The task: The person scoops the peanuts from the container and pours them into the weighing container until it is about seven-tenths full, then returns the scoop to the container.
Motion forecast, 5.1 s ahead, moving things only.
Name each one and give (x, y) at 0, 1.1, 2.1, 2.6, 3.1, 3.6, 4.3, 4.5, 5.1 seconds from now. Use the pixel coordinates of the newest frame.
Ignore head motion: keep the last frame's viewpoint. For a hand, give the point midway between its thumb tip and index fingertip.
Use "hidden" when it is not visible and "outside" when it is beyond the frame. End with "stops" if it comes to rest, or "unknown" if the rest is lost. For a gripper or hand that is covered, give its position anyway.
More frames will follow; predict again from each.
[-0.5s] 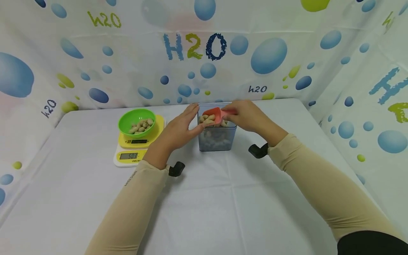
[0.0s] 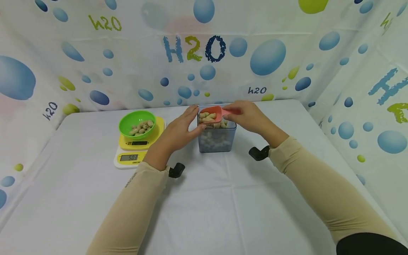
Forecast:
red plastic scoop: (214, 115) (218, 107) (154, 108) (143, 116) (139, 119) (141, 117) (164, 107) (182, 103) (221, 112)
left hand: (198, 116) (189, 112) (121, 123) unknown
right hand: (218, 113) (224, 106) (163, 108) (147, 115) (140, 119) (143, 115) (166, 106) (185, 104) (225, 113)

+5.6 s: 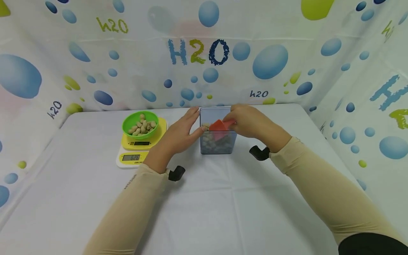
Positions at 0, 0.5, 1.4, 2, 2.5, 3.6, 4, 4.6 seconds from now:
red plastic scoop: (220, 128) (215, 126) (218, 117) (216, 109) (175, 107) (150, 121) (149, 122) (170, 113)
right hand: (221, 127) (216, 126) (224, 116) (223, 109) (181, 107) (151, 122) (152, 120) (172, 112)

